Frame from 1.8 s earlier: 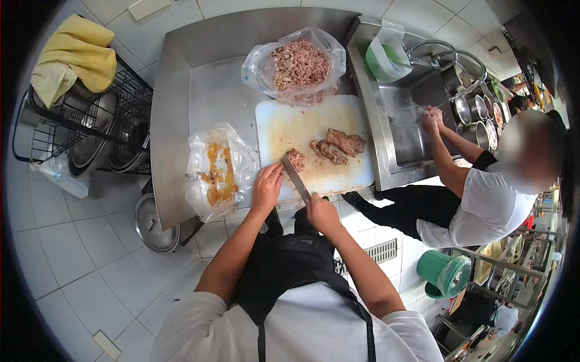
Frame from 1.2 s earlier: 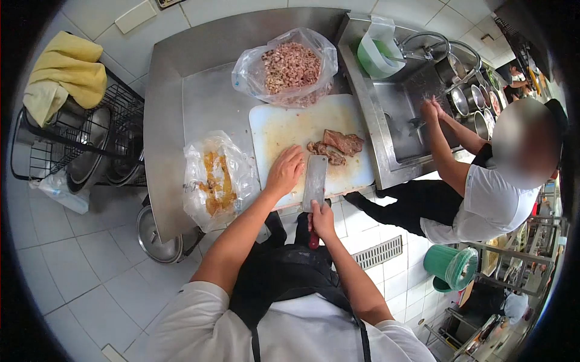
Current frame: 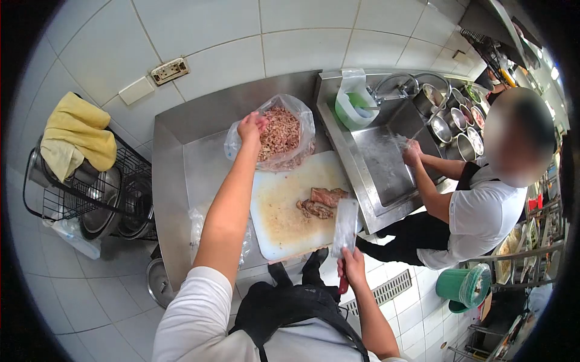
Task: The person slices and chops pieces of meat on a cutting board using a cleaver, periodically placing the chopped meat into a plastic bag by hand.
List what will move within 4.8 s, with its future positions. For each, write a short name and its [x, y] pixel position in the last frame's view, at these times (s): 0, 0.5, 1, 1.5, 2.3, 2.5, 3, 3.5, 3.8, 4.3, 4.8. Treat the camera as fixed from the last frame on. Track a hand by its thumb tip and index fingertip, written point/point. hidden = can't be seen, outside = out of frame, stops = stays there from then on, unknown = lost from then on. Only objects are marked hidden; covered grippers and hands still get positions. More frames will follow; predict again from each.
cleaver with red handle: [344, 232] [357, 249] [344, 262] [353, 253] [323, 242] [316, 237] [301, 233] [304, 240] [303, 233] [314, 234] [338, 233]
large chunk of cooked meat: [328, 196] [328, 196] [328, 196] [341, 195] [331, 197] stops
narrow dark piece of meat: [319, 210] [319, 209] [306, 205] [294, 200] stops
small piece of meat: [304, 207] [304, 207] [304, 207] [304, 207] [291, 221] [287, 232] [285, 235] [283, 238] [284, 236] [292, 242] [306, 233]
left hand: [254, 110]/[260, 112] [313, 207]/[314, 195] [298, 210]/[298, 204] [331, 201]/[336, 190] [287, 221]/[288, 217] [280, 228]/[283, 222] [286, 233]/[287, 224] [284, 226]/[282, 224] [285, 227]/[283, 224] [291, 227]/[288, 225] [297, 230]/[298, 228]
right hand: [344, 248]/[342, 253] [356, 266]/[355, 271] [348, 284]/[354, 288] [358, 272]/[364, 276] [336, 259]/[341, 260] [330, 254]/[335, 254] [315, 251]/[321, 251] [320, 257]/[326, 256] [318, 251]/[325, 252] [328, 254]/[333, 254] [346, 255]/[352, 256]

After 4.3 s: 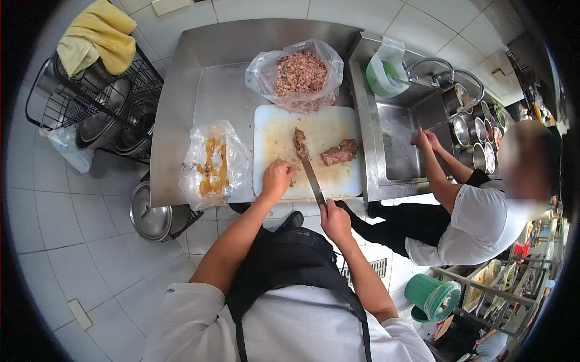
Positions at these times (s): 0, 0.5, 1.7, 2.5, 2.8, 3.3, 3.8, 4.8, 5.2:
cleaver with red handle: [314, 182] [338, 189] [345, 191] [306, 181] [300, 168] [308, 175] [302, 175] [314, 191] [310, 185]
small piece of meat: [292, 179] [316, 174] [305, 174] [293, 174] [295, 169] [297, 170] [289, 168] [298, 169] [289, 173]
left hand: [291, 169]/[289, 166] [297, 174]/[299, 173] [289, 173]/[293, 167] [295, 172]/[293, 170] [294, 171]/[293, 169] [293, 170]/[292, 168] [292, 170]/[292, 169] [299, 175]/[300, 169] [291, 173]/[292, 167]
right hand: [322, 207]/[327, 208] [340, 214]/[346, 217] [344, 216]/[348, 221] [312, 205]/[317, 207] [302, 189]/[308, 193] [312, 199]/[318, 201] [306, 196]/[313, 200] [320, 212]/[326, 214] [317, 208]/[323, 210]

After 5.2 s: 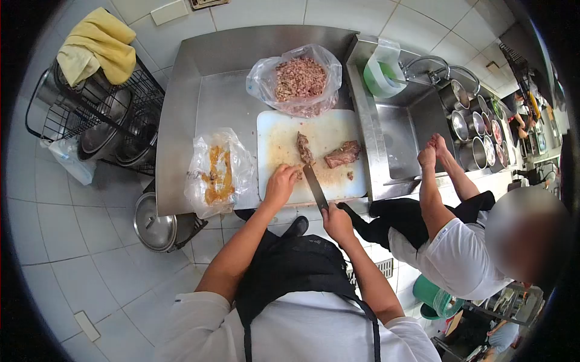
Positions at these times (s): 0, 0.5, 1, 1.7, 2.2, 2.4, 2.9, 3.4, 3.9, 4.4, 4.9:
cleaver with red handle: [315, 188] [313, 188] [304, 172] [305, 184] [312, 195] [308, 187] [300, 171] [305, 186] [298, 174] [346, 186] [357, 190]
large chunk of cooked meat: [343, 154] [343, 154] [343, 154] [343, 154] [343, 154] [343, 154] [343, 154] [343, 154] [343, 154] [343, 154] [337, 143]
left hand: [297, 177]/[296, 171] [297, 175]/[297, 174] [296, 176]/[297, 174] [295, 175]/[295, 174] [294, 176]/[294, 175] [293, 176]/[293, 175] [293, 175]/[294, 175] [292, 176]/[292, 177] [293, 176]/[292, 175] [324, 164]/[325, 158] [346, 147]/[336, 145]
right hand: [323, 210]/[330, 212] [321, 211]/[327, 212] [311, 196]/[315, 198] [314, 209]/[317, 209] [323, 216]/[328, 217] [316, 210]/[322, 211] [307, 195]/[312, 196] [316, 209]/[321, 211] [309, 199]/[312, 200] [343, 207]/[345, 210] [348, 211]/[353, 213]

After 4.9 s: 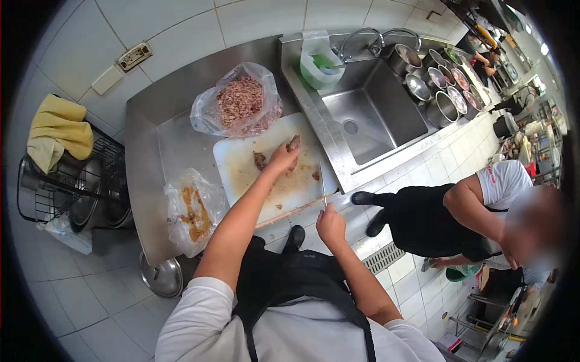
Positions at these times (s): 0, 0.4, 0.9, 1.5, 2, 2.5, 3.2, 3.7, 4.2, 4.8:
cleaver with red handle: [324, 188] [315, 177] [316, 186] [304, 181] [323, 182] [308, 193] [303, 184] [306, 185] [294, 180] [305, 179]
large chunk of cooked meat: [293, 149] [224, 173] [238, 190] [238, 190] [238, 190] [238, 190] [238, 190] [236, 190] [232, 181] [276, 163]
tiny meat scrap: [315, 176] [315, 176] [298, 179] [298, 182] [301, 181] [295, 182] [295, 182] [294, 177] hidden hidden
left hand: [300, 151]/[292, 151] [227, 172]/[222, 168] [294, 185]/[293, 182] [297, 182]/[295, 182] [302, 180]/[299, 179] [295, 184]/[294, 182] [294, 185]/[294, 184] [257, 188]/[249, 176] [234, 187]/[234, 186] [282, 170]/[269, 163]
right hand: [321, 211]/[327, 212] [315, 202]/[321, 202] [322, 209]/[327, 210] [308, 202]/[314, 204] [328, 204]/[334, 207] [319, 213]/[323, 215] [312, 205]/[317, 206] [320, 212]/[321, 207] [305, 206]/[308, 206] [308, 199]/[312, 202]

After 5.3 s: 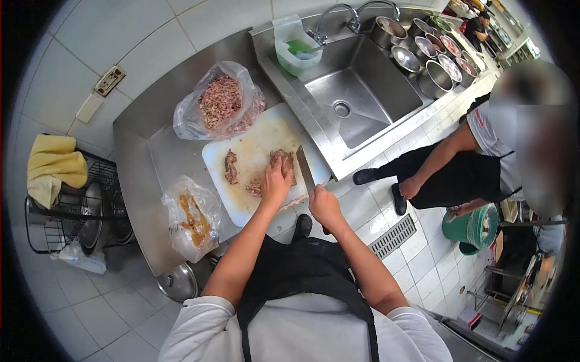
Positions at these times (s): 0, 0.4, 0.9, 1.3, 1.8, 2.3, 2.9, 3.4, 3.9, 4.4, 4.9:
cleaver with red handle: [306, 171] [301, 175] [298, 175] [297, 172] [294, 164] [300, 181] [305, 167] [296, 176] [291, 162] [288, 154] [303, 177]
right hand: [313, 192]/[317, 194] [310, 201]/[314, 202] [306, 204]/[309, 204] [306, 201]/[308, 200] [301, 190]/[304, 190] [304, 205]/[310, 207] [306, 192]/[313, 197] [302, 199]/[308, 202] [298, 186]/[302, 188] [291, 175]/[297, 178] [309, 199]/[315, 202]

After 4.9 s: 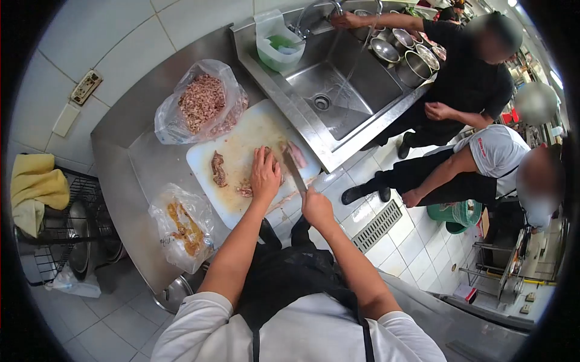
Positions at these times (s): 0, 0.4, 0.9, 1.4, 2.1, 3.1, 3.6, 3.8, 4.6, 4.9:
cleaver with red handle: [295, 173] [290, 172] [286, 172] [275, 153] [288, 187] [351, 215] [351, 222] [350, 225] [349, 232] [346, 232]
left hand: [276, 165]/[270, 151] [274, 164]/[268, 150] [274, 162]/[266, 149] [274, 163]/[266, 149] [276, 163]/[266, 148] [275, 163]/[283, 156] [287, 160]/[294, 154] [290, 163]/[296, 156] [292, 167]/[297, 159] [298, 165]/[293, 159]
right hand: [303, 194]/[310, 197] [298, 195]/[304, 199] [293, 194]/[301, 198] [280, 173]/[287, 178] [295, 205]/[301, 208] [351, 235]/[354, 239] [350, 241]/[352, 247] [350, 244]/[353, 250] [347, 250]/[350, 254] [345, 249]/[348, 254]

